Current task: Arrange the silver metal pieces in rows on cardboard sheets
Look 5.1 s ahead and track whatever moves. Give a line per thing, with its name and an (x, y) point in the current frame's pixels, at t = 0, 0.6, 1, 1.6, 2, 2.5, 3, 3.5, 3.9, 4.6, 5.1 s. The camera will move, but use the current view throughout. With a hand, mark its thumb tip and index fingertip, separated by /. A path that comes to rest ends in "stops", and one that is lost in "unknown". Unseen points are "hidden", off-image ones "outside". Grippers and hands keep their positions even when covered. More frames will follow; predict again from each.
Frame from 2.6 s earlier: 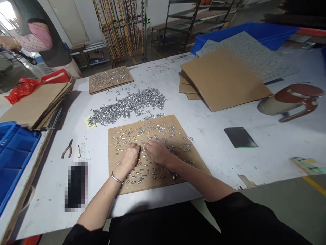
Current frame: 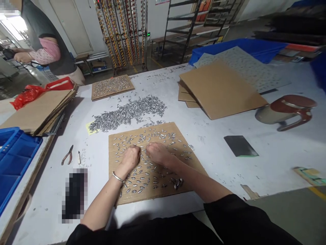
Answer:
small silver metal pieces: (144, 152) (138, 149) (138, 149) (136, 148) (140, 148) (139, 147) (141, 149) (142, 150) (146, 150) (152, 148) (156, 151)
left hand: (137, 152)/(139, 156) (126, 148)/(129, 150) (125, 149)/(128, 152) (128, 145)/(130, 149) (129, 146)/(131, 149) (133, 145)/(134, 148) (136, 148)/(137, 151) (134, 147)/(136, 150) (135, 149)/(136, 153) (148, 148)/(148, 152) (149, 147)/(149, 150)
right hand: (148, 151)/(149, 153) (140, 146)/(139, 147) (140, 145)/(142, 147) (135, 142)/(137, 144) (144, 143)/(145, 145) (141, 144)/(143, 146) (141, 147)/(143, 148) (147, 147)/(147, 150) (152, 145)/(152, 148) (155, 148)/(155, 149) (164, 161)/(163, 164)

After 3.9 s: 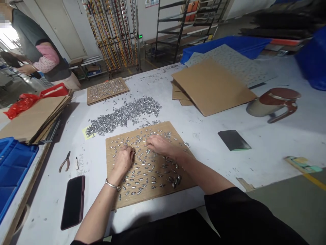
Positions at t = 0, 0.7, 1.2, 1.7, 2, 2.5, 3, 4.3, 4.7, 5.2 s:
small silver metal pieces: (143, 151) (149, 149) (153, 151) (151, 149) (151, 148) (150, 147) (144, 146) (139, 144) (133, 142) (132, 141)
left hand: (132, 151)/(133, 154) (145, 149)/(146, 153) (146, 148)/(146, 151) (144, 147)/(145, 151) (145, 148)/(145, 151) (142, 147)/(143, 148) (130, 143)/(131, 146) (132, 140)/(132, 140) (119, 138)/(120, 139) (120, 137)/(121, 138)
right hand: (149, 146)/(149, 149) (152, 149)/(152, 150) (162, 161)/(161, 164) (154, 152)/(155, 155) (155, 155)/(157, 158) (155, 144)/(156, 147) (153, 141)/(152, 143) (142, 138)/(142, 139) (138, 136)/(137, 136) (134, 135)/(133, 137)

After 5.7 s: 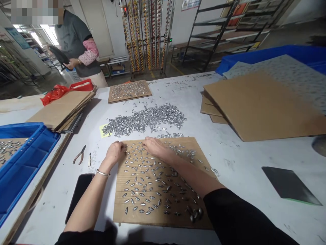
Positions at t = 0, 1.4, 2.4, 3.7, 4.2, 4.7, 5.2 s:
small silver metal pieces: (141, 151) (149, 157) (143, 157) (160, 149) (154, 154) (154, 151) (152, 151)
left hand: (123, 148)/(125, 149) (127, 152)/(129, 154) (137, 150)/(138, 152) (151, 143)/(151, 146) (146, 143)/(146, 145) (136, 141)/(136, 143) (142, 145)/(142, 148)
right hand: (145, 145)/(145, 148) (161, 149)/(161, 153) (143, 150)/(144, 152) (168, 143)/(166, 143) (159, 154)/(158, 156) (165, 146)/(164, 149) (161, 147)/(160, 149)

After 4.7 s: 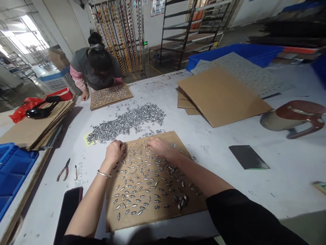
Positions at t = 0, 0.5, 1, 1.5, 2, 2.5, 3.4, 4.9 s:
small silver metal pieces: (141, 152) (139, 153) (140, 152) (139, 152) (145, 154) (146, 160) (155, 164) (179, 189)
left hand: (122, 146)/(122, 148) (128, 149)/(128, 152) (131, 148)/(131, 151) (131, 147)/(131, 150) (126, 150)/(127, 152) (132, 158)/(134, 161) (141, 161)/(143, 165) (170, 195)/(172, 198)
right hand: (150, 146)/(149, 148) (146, 147)/(146, 149) (146, 144)/(147, 145) (143, 146)/(145, 149) (154, 146)/(156, 150) (154, 156)/(155, 158) (165, 165)/(165, 167) (196, 196)/(191, 196)

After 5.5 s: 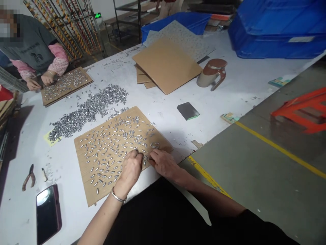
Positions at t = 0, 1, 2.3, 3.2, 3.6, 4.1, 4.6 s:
small silver metal pieces: (145, 154) (136, 149) (129, 157) (131, 152) (134, 146) (135, 144) (128, 142)
left hand: (140, 158)/(143, 159) (125, 153)/(127, 155) (117, 168)/(119, 169) (123, 163)/(125, 165) (131, 153)/(133, 156) (130, 151)/(132, 154) (117, 148)/(119, 150)
right hand: (150, 159)/(151, 160) (146, 154)/(148, 157) (141, 154)/(142, 156) (138, 149)/(140, 151) (139, 146)/(141, 148) (141, 149)/(143, 151) (138, 144)/(139, 146)

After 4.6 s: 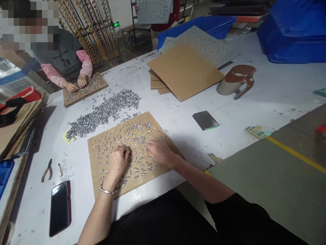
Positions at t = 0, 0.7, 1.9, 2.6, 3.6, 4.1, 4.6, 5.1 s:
small silver metal pieces: (139, 147) (146, 143) (151, 135) (142, 132) (141, 128) (144, 124) (141, 127) (144, 126)
left hand: (127, 151)/(129, 154) (137, 147)/(139, 151) (144, 136)/(145, 137) (130, 128)/(131, 130) (134, 126)/(137, 127) (138, 117)/(139, 119) (132, 121)/(133, 124) (139, 125)/(139, 128)
right hand: (149, 149)/(149, 151) (156, 143)/(156, 147) (156, 139)/(157, 142) (152, 133)/(152, 135) (143, 119)/(141, 120) (149, 118)/(149, 121) (151, 123)/(150, 124) (148, 121)/(147, 124)

